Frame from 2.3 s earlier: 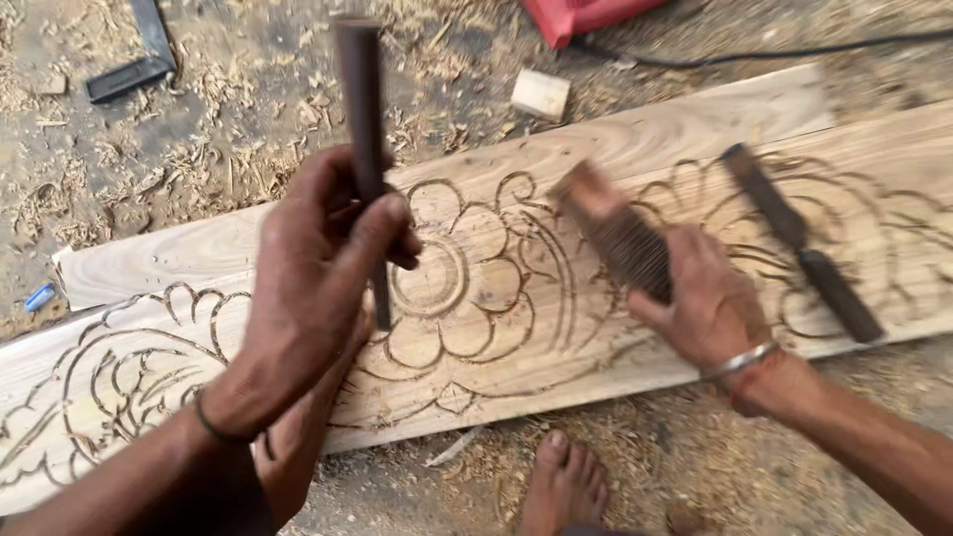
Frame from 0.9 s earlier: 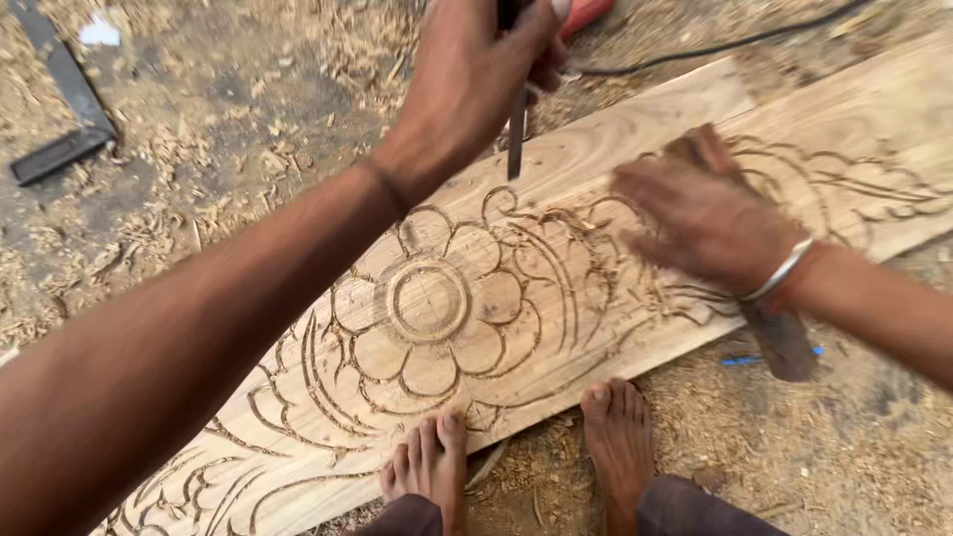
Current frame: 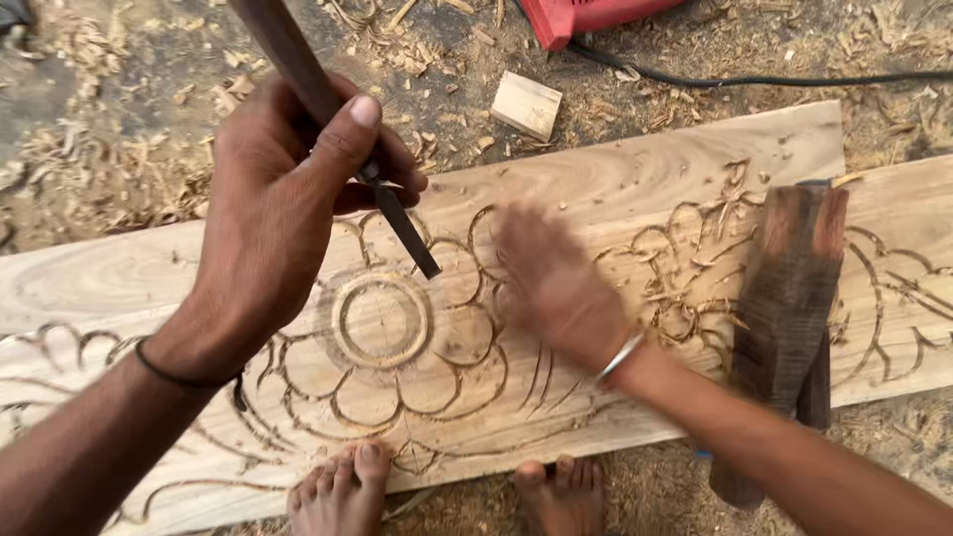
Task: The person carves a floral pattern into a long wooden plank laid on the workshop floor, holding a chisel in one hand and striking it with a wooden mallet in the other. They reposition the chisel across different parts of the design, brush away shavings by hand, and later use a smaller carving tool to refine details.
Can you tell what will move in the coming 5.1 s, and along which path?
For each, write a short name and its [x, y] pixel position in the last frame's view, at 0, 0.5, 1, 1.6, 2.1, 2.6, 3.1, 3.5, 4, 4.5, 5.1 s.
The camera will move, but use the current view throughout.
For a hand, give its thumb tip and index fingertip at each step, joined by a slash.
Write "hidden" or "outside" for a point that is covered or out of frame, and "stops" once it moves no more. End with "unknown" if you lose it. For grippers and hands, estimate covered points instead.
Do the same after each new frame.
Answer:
narrow chisel with wooden handle: [340, 134] [241, 193] [317, 14] [462, 104] [384, 82] [414, 76] [424, 117] [429, 103] [433, 108] [423, 117] [447, 118]
dark wooden mallet: [777, 335] [777, 335] [777, 335] [777, 335] [777, 335] [774, 328] [799, 341] [795, 340] [796, 337] [865, 89] hidden
left hand: [356, 104]/[371, 111] [273, 178]/[299, 184] outside outside/[531, 3] outside/[422, 8] outside/[441, 4] [428, 62]/[439, 95] [444, 52]/[459, 85] [453, 61]/[471, 101] [435, 72]/[455, 110] [465, 68]/[474, 101]
right hand: [510, 305]/[501, 234] [615, 202]/[632, 136] [757, 320]/[742, 276] [867, 495]/[807, 313] [778, 207]/[751, 119] [784, 328]/[841, 321] [772, 366]/[823, 377] [760, 365]/[822, 349] [767, 360]/[820, 341] [574, 428]/[573, 413] [577, 445]/[579, 430]

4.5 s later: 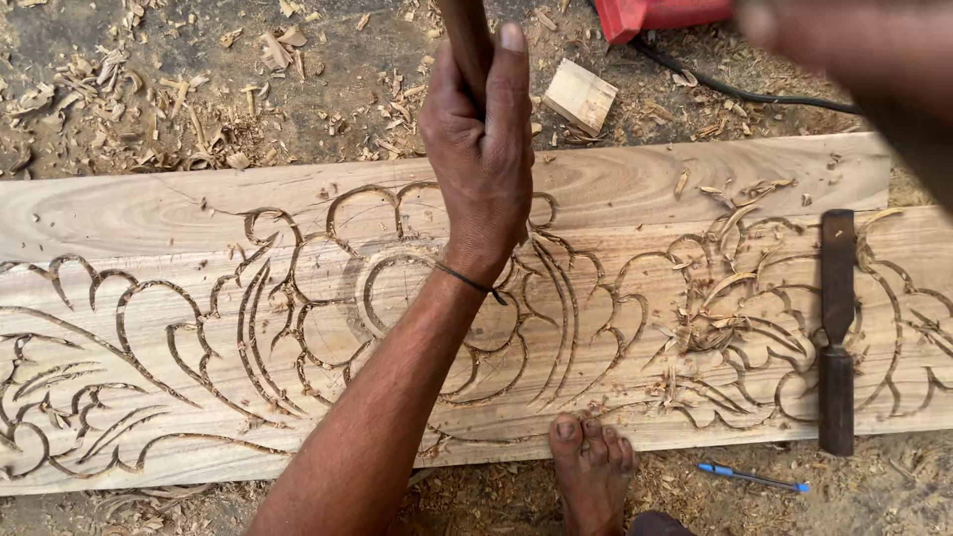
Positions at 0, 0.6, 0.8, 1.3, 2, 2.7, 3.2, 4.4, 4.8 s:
narrow chisel with wooden handle: [482, 92] [506, 97] [505, 89] [508, 83] [489, 86] [522, 83] [496, 87] [510, 110] [470, 99]
left hand: [506, 47]/[514, 90] [536, 47]/[535, 84] [534, 43]/[536, 78] [533, 27]/[525, 81] [508, 30]/[517, 73] [556, 36]/[554, 70] [522, 39]/[531, 72] [534, 67]/[539, 109] [493, 44]/[506, 77]
right hand: [568, 428]/[571, 413] [565, 445]/[571, 430] [569, 443]/[569, 428] [564, 445]/[566, 430] [564, 447]/[570, 434] [561, 447]/[568, 433] [557, 445]/[565, 429] [555, 440]/[564, 425] [559, 436]/[569, 423]

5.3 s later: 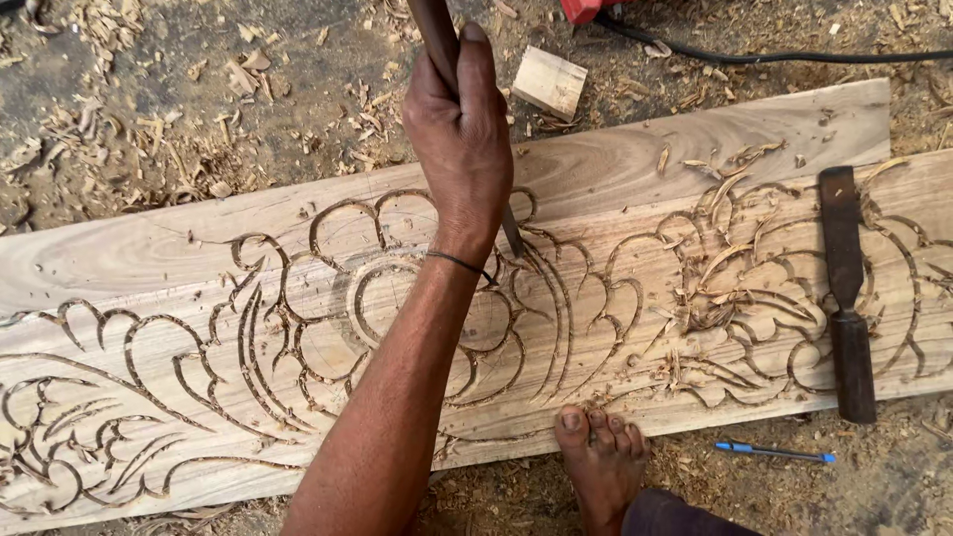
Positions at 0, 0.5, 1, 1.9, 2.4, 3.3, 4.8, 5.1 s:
narrow chisel with wooden handle: [459, 97] [477, 99] [482, 106] [515, 121] [532, 126] [506, 137] [450, 98] [457, 94]
left hand: [472, 38]/[487, 76] [494, 46]/[509, 87] [504, 56]/[512, 104] [536, 66]/[540, 113] [561, 74]/[568, 115] [509, 60]/[519, 119] [475, 43]/[493, 89] [471, 32]/[481, 78]
right hand: [578, 426]/[586, 413] [576, 424]/[586, 413] [570, 424]/[581, 415] [560, 422]/[577, 413] [555, 417]/[573, 414] [560, 409]/[576, 412] [563, 428]/[570, 415] [565, 427]/[577, 416]

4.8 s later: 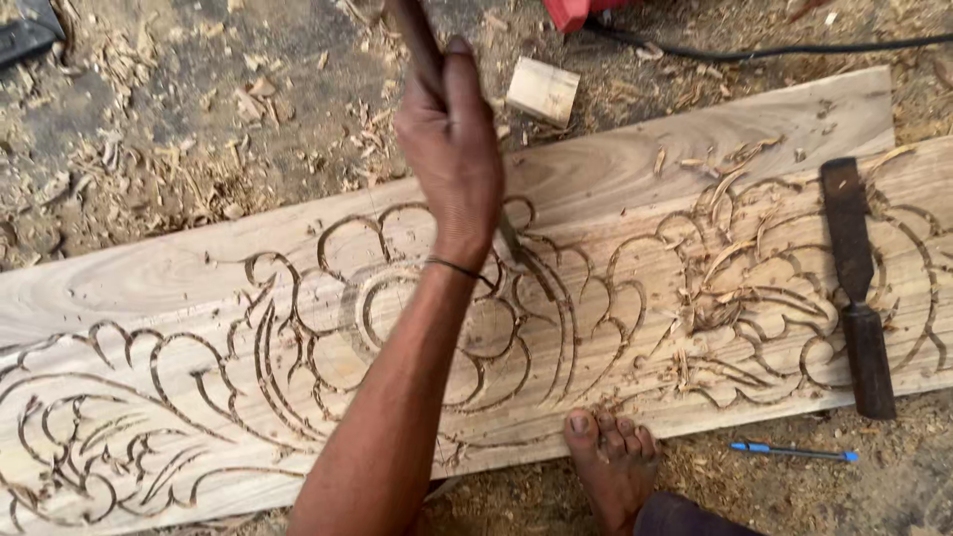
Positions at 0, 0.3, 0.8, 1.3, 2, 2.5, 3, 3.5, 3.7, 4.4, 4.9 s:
narrow chisel with wooden handle: [447, 112] [452, 108] [461, 105] [465, 115] [501, 136] [499, 131] [512, 138] [502, 132] [514, 138] [529, 145] [547, 152]
dark wooden mallet: hidden hidden hidden hidden hidden [417, 15] [459, 3] outside outside outside outside
left hand: [468, 58]/[488, 100] [463, 48]/[476, 91] [472, 47]/[487, 83] [478, 61]/[498, 96] [519, 76]/[529, 120] [516, 73]/[524, 119] [535, 86]/[545, 124] [526, 86]/[531, 128] [536, 98]/[537, 145] [557, 103]/[559, 151] [577, 103]/[576, 154]

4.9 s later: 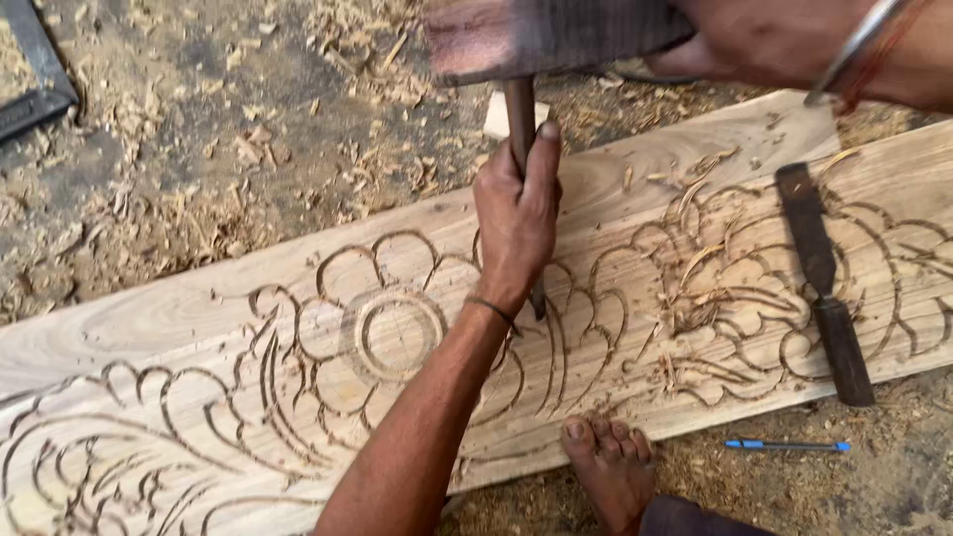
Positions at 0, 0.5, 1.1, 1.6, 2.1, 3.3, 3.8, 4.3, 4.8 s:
narrow chisel with wooden handle: [526, 176] [543, 181] [549, 202] [510, 181] [524, 187] [704, 483] outside [532, 472] [522, 499]
dark wooden mallet: [588, 30] [645, 39] [698, 23] [682, 20] [795, 120] [702, 295] stops
left hand: [548, 130]/[553, 175] [568, 141]/[571, 187] [571, 143]/[564, 193] [528, 131]/[534, 174] [540, 132]/[546, 185] [577, 343]/[615, 267] [555, 469]/[569, 429] [534, 425]/[546, 430] [530, 446]/[540, 418]
right hand: [574, 428]/[587, 430] [579, 436]/[592, 431] [576, 439]/[582, 419] [580, 450]/[582, 423] [722, 283]/[743, 226] [731, 515]/[703, 520] outside [526, 517]/[544, 462] outside/[529, 486]

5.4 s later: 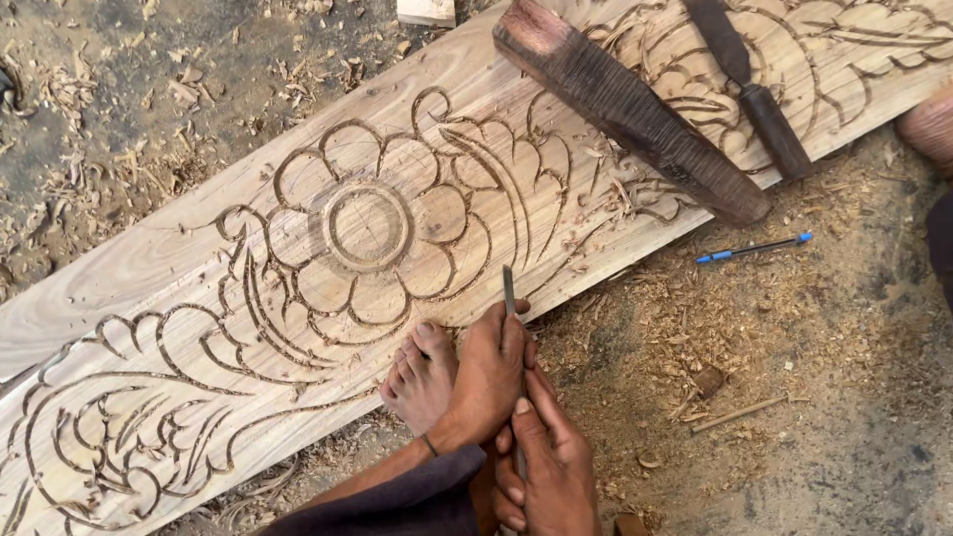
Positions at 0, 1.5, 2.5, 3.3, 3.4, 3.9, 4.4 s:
narrow chisel with wooden handle: [517, 380] [534, 357] [548, 354] [557, 330] [562, 325] [567, 314] [557, 284]
left hand: [517, 319]/[525, 307] [529, 300]/[540, 306] [540, 284]/[555, 290] [546, 281]/[564, 286] [550, 275]/[569, 286] [549, 257]/[568, 281] [546, 240]/[564, 268]
right hand: [521, 404]/[527, 361] [544, 396]/[543, 354] [555, 374]/[553, 337] [572, 363]/[569, 329] [578, 365]/[577, 328] [582, 357]/[576, 324] [573, 329]/[568, 298]

